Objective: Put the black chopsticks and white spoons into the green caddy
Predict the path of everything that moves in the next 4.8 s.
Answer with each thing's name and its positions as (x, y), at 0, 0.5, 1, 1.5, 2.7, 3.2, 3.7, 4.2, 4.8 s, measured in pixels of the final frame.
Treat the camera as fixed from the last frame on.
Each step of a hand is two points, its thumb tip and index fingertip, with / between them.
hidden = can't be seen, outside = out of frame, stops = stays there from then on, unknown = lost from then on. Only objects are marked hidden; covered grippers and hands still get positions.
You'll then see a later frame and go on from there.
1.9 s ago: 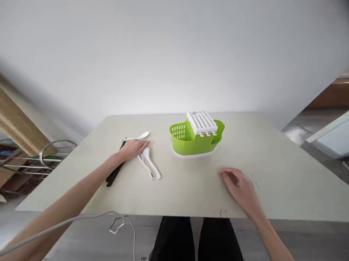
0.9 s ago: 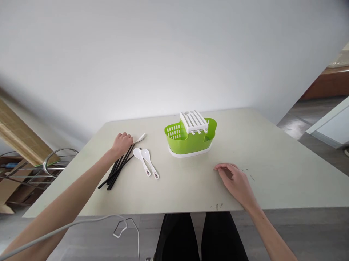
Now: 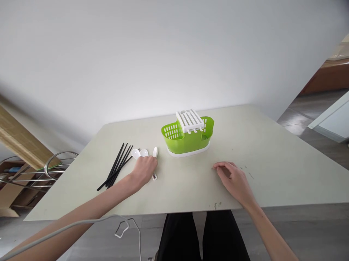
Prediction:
green caddy: (188, 136) (188, 136) (187, 134) (151, 124) (136, 124) stops
white spoon: (154, 156) (148, 159) (146, 164) stops
left hand: (153, 167)/(153, 168) (145, 165)/(143, 165) (206, 130)/(203, 115) (146, 117)/(150, 109) (160, 178)/(163, 181) (160, 178)/(163, 181) (160, 178)/(164, 181) (160, 178)/(163, 181) (161, 176)/(164, 176)

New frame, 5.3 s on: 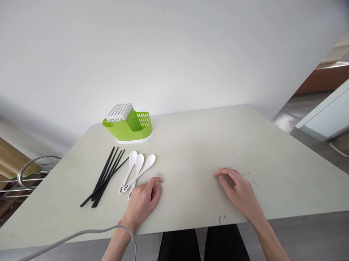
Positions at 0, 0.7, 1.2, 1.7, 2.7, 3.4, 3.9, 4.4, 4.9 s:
green caddy: (129, 125) (129, 125) (145, 124) (184, 124) stops
bunch of black chopsticks: (106, 178) (106, 178) (106, 178) (106, 178) (102, 177) (100, 175) (95, 181) (96, 173) (99, 161)
left hand: (158, 186)/(161, 184) (112, 120)/(111, 110) (133, 116)/(133, 109) (185, 119)/(183, 108) (108, 182)/(103, 176) (97, 182)/(99, 179) (96, 185)/(97, 182) (100, 177)/(100, 178) (113, 162)/(98, 176)

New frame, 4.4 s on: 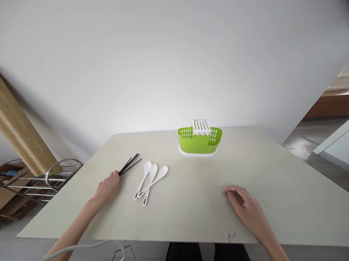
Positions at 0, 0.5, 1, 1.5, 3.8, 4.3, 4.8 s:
bunch of black chopsticks: (118, 175) (127, 164) (170, 161) (189, 156) (195, 165) (195, 164) (189, 162)
left hand: (120, 180)/(119, 181) (136, 167)/(123, 177) (181, 161)/(169, 175) (198, 160)/(186, 172) (204, 176)/(192, 179) (203, 174)/(191, 178) (201, 169)/(189, 176)
right hand: (228, 192)/(224, 194) (228, 192)/(224, 194) (229, 191)/(223, 193) (229, 189)/(224, 192) (184, 148)/(199, 162) (185, 148)/(195, 165) (182, 148)/(190, 161)

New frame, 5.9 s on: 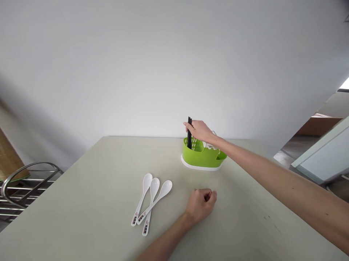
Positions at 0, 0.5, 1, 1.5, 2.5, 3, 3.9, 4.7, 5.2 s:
bunch of black chopsticks: (189, 136) (195, 143) (198, 142) (194, 141) stops
white spoon: (156, 201) (156, 201) (156, 201) (156, 201) (156, 201) (156, 201) (162, 192) (159, 187) (179, 176)
left hand: (216, 192)/(206, 203) (216, 191)/(206, 202) (217, 191)/(207, 201) (217, 191)/(207, 201) (214, 190)/(204, 199) (218, 194)/(207, 203) (163, 193)/(159, 194) (158, 191)/(156, 192) (183, 182)/(174, 187)
right hand: (184, 123)/(187, 134) (185, 129)/(191, 142) (190, 128)/(195, 140) (186, 128)/(191, 137) (196, 131)/(201, 119) (266, 179)/(270, 169) (271, 202)/(267, 198) (271, 202)/(266, 198) (269, 199)/(263, 196)

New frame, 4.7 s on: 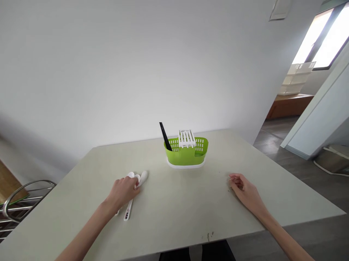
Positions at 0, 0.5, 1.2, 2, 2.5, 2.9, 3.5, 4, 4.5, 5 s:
white spoon: (139, 184) (148, 171) (166, 192) (165, 179) (166, 159) (165, 140) (152, 148) (142, 195) (133, 201) (135, 198)
white spoon: (130, 177) (130, 177) (130, 177) (130, 177) (130, 177) (130, 177) (130, 177) (122, 193) (121, 191) (125, 192)
white spoon: (131, 199) (131, 199) (131, 199) (131, 199) (131, 199) (131, 199) (131, 199) (131, 199) (123, 198) (129, 195)
left hand: (136, 187)/(136, 189) (149, 175)/(145, 181) (169, 192)/(163, 201) (163, 186)/(160, 192) (167, 166)/(163, 166) (134, 182)/(133, 182) (124, 192)/(123, 194) (132, 197)/(127, 195) (126, 195)/(121, 196) (120, 193)/(119, 196)
right hand: (231, 180)/(230, 178) (226, 178)/(225, 176) (176, 176)/(176, 182) (170, 168)/(174, 170) (172, 146)/(171, 147) (173, 128)/(170, 127) (166, 137)/(162, 134) (145, 179)/(148, 182) (138, 182)/(140, 180) (160, 135)/(164, 130)

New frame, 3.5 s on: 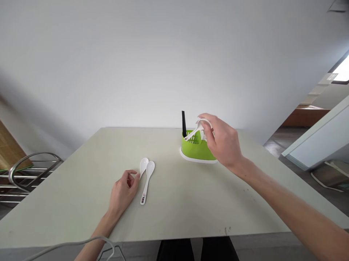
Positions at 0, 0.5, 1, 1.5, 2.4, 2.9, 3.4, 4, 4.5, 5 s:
bunch of black chopsticks: (184, 126) (184, 126) (184, 126) (184, 128) (191, 191) (189, 191) stops
white spoon: (196, 130) (161, 180) (150, 184) (153, 182) stops
left hand: (140, 175)/(136, 177) (147, 181)/(140, 178) (140, 178)/(134, 178) (136, 175)/(132, 178) (161, 190)/(160, 192) (191, 207)/(194, 185) (190, 204)/(194, 184) (188, 201)/(190, 182) (187, 200)/(190, 182) (183, 204)/(188, 190)
right hand: (205, 123)/(197, 119) (160, 165)/(164, 168) (152, 166)/(153, 165) (178, 122)/(183, 118) (185, 159)/(189, 167) (181, 162)/(179, 162) (197, 181)/(194, 172) (191, 186)/(194, 188) (193, 184)/(193, 182) (196, 185)/(195, 181)

